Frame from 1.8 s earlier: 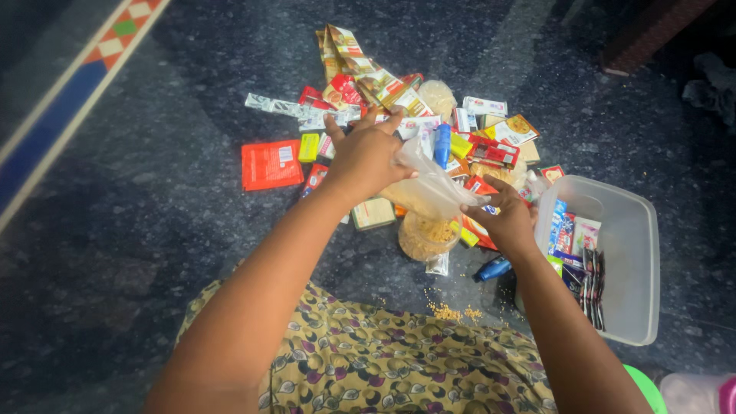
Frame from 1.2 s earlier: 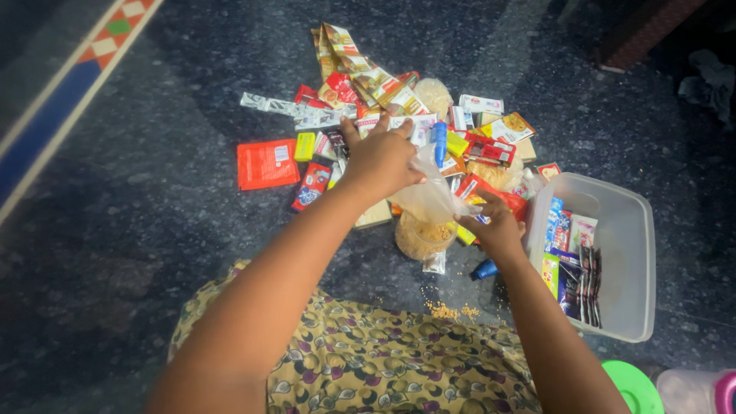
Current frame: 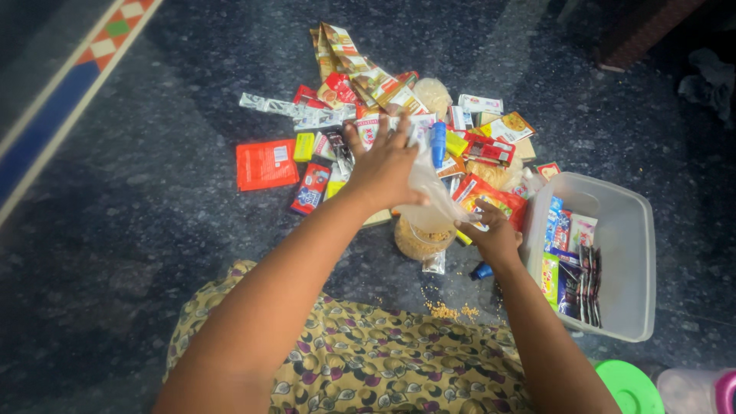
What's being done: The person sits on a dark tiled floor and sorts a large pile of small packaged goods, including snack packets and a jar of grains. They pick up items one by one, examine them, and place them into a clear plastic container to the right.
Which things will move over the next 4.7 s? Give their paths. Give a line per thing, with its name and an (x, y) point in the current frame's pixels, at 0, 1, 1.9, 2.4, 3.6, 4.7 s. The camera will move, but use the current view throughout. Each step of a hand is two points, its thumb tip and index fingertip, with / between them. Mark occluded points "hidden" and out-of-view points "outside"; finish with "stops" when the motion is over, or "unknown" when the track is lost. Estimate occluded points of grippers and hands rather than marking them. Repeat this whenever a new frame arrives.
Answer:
clear plastic bag: (430, 193) (421, 185) (432, 174) (425, 171) (443, 214) (593, 233)
left hand: (423, 208)/(415, 146) (394, 209)/(377, 140) (406, 188)/(371, 167) (429, 191)/(413, 166) (440, 219)/(442, 194) (464, 219)/(461, 200)
right hand: (456, 226)/(466, 222) (459, 226)/(467, 223) (461, 219)/(455, 213) (478, 220)/(482, 186) (454, 225)/(455, 206) (604, 258)/(608, 240)

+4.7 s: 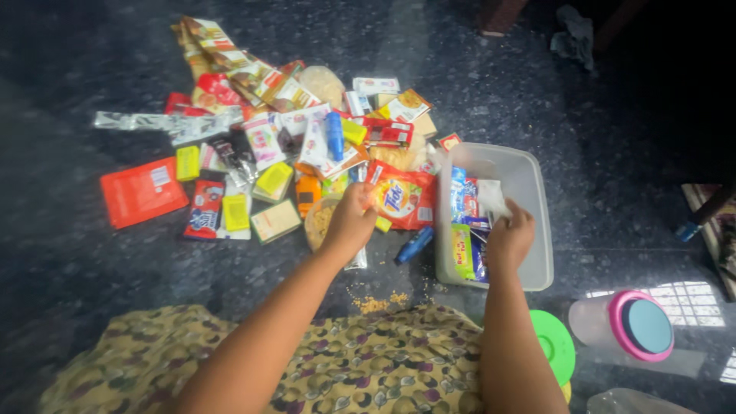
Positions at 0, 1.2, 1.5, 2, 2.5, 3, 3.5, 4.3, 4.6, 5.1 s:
clear plastic bag: (493, 199) (488, 188) (515, 197) stops
clear jar of grains: (327, 223) (331, 221) (341, 216) (355, 230) (355, 230) (355, 230) (355, 230) (340, 248) (349, 246) (307, 240)
teal jar lid: (647, 325) (647, 325) (647, 325) (640, 308) (647, 270) (404, 194) (363, 218) (354, 233) (373, 233) (343, 230)
left hand: (375, 208)/(369, 188) (334, 255)/(322, 221) (351, 250)/(325, 201) (547, 319)/(579, 259) (550, 314)/(577, 250) (350, 254)/(304, 205) (329, 251)/(302, 226) (322, 245)/(320, 238) (316, 238)/(321, 234) (272, 217)/(319, 219)
right hand: (506, 219)/(507, 202) (464, 210)/(504, 178) (630, 299)/(699, 288) (620, 304)/(680, 305) (619, 274)/(688, 258) (393, 223)/(412, 170) (351, 256)/(349, 196) (353, 262)/(340, 212) (365, 263)/(364, 208) (331, 274)/(315, 205)

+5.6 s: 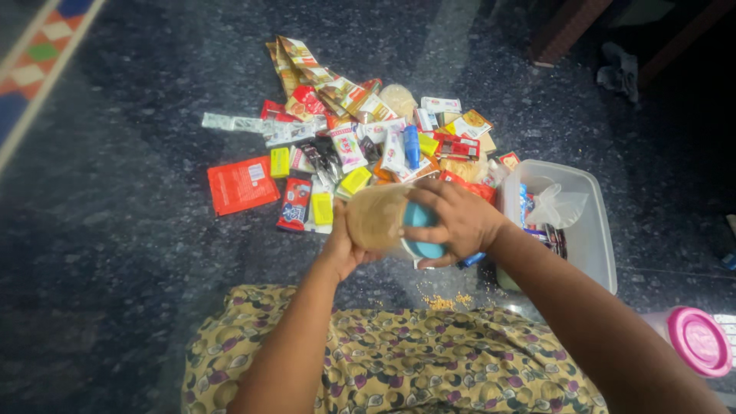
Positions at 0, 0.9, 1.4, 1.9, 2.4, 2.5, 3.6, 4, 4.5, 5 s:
clear jar of grains: (385, 219) (385, 220) (385, 221) (381, 215) (379, 216) (385, 219) (382, 224) (393, 225) (408, 232) (527, 119)
teal jar lid: (423, 228) (428, 213) (431, 216) (427, 216) (427, 211) (433, 215) (422, 228) (433, 215) (439, 227) (545, 123)
left hand: (334, 206)/(374, 210) (347, 213)/(365, 198) (336, 210)/(375, 203) (330, 211)/(373, 206) (325, 211)/(370, 206) (339, 212)/(377, 211) (336, 209)/(372, 207) (354, 222)/(374, 221) (371, 244)/(373, 241) (364, 257)/(361, 257)
right hand: (419, 260)/(402, 219) (417, 231)/(419, 191) (417, 249)/(415, 201) (418, 238)/(419, 193) (414, 241)/(416, 189) (420, 251)/(417, 200) (410, 260)/(406, 211) (419, 248)/(429, 183) (432, 259)/(434, 199) (519, 142)/(551, 106)

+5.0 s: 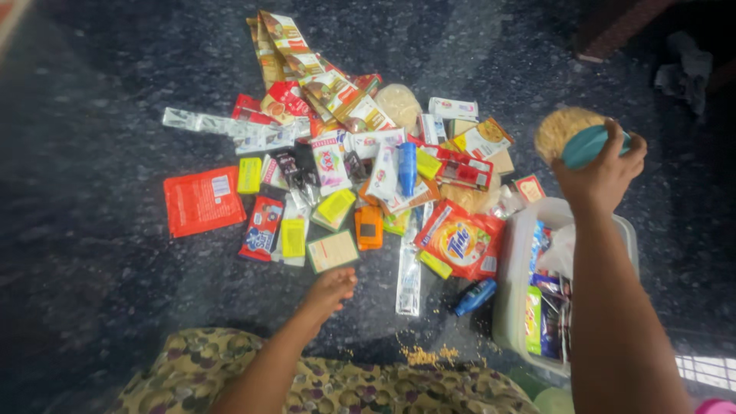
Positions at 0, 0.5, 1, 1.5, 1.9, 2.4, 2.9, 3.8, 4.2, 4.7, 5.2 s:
clear jar of grains: (572, 137) (535, 140) stops
teal jar lid: (595, 145) (561, 123) stops
white and pink XXX soap packet: (383, 173) (383, 173) (383, 173) (365, 168) (371, 211) (433, 221) (369, 272) (374, 273) (371, 271) (377, 279) (381, 288)
small blue bottle: (407, 169) (407, 169) (407, 169) (407, 169) (401, 200) (432, 241) (437, 227) stops
white and brown spice sachet strip: (407, 199) (407, 199) (407, 199) (406, 205) (406, 209) (406, 214) (396, 213) stops
left hand: (353, 280)/(352, 274) (357, 287)/(356, 282) (359, 286)/(360, 280) (356, 276)/(360, 272) (352, 272)/(355, 265) (351, 269)/(353, 260) (343, 259)/(347, 247) (351, 269)/(346, 265) (339, 258)/(339, 259) (345, 259)/(345, 261) (344, 261)/(345, 263)
right hand: (556, 164)/(606, 125) (557, 154)/(561, 135) (481, 176)/(477, 163) (380, 205)/(359, 175) (395, 238)/(386, 229) (445, 227)/(452, 208) (409, 271)/(408, 259) (421, 261)/(424, 265) (418, 261)/(422, 264) (426, 259)/(420, 260) (397, 302)/(405, 257)

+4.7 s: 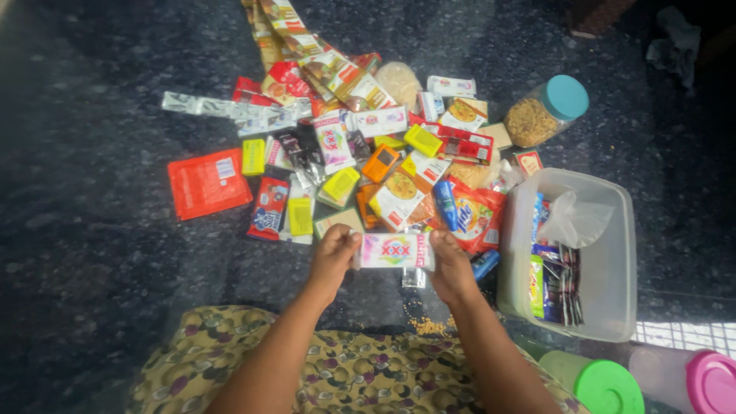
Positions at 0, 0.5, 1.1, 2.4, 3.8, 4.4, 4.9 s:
clear plastic bag: (576, 220) (576, 220) (570, 213) (512, 192) (501, 213) stops
white and pink XXX soap packet: (393, 250) (389, 260) (385, 255) (385, 248) (565, 216) stops
right hand: (435, 234)/(429, 234) (411, 273)/(417, 230) (563, 213)/(603, 201) (487, 220)/(486, 220) (549, 236)/(570, 225) (549, 237)/(570, 224) (552, 243)/(576, 232)

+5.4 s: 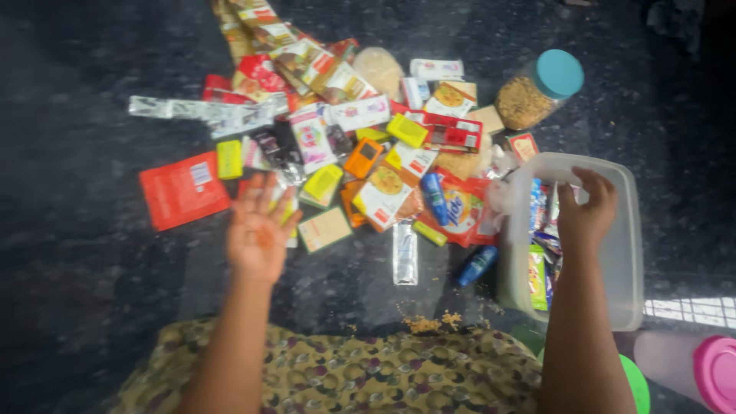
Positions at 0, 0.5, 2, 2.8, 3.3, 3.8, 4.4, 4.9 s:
white and pink XXX soap packet: (312, 139) (312, 139) (392, 240) (385, 239) (386, 239) (387, 232) (377, 231) (377, 232)
left hand: (233, 206)/(258, 179) (266, 208)/(288, 183) (349, 235)/(351, 232) (339, 229)/(337, 226) (337, 227)/(340, 225) (339, 236)/(340, 223) (324, 230)/(330, 223) (332, 230)/(329, 220)
right hand: (562, 187)/(575, 172) (369, 194)/(368, 177) (415, 245)/(405, 237) (422, 232)/(427, 238) (419, 233)/(414, 232) (418, 235)/(420, 228) (418, 245)/(409, 241) (415, 237)/(413, 227)

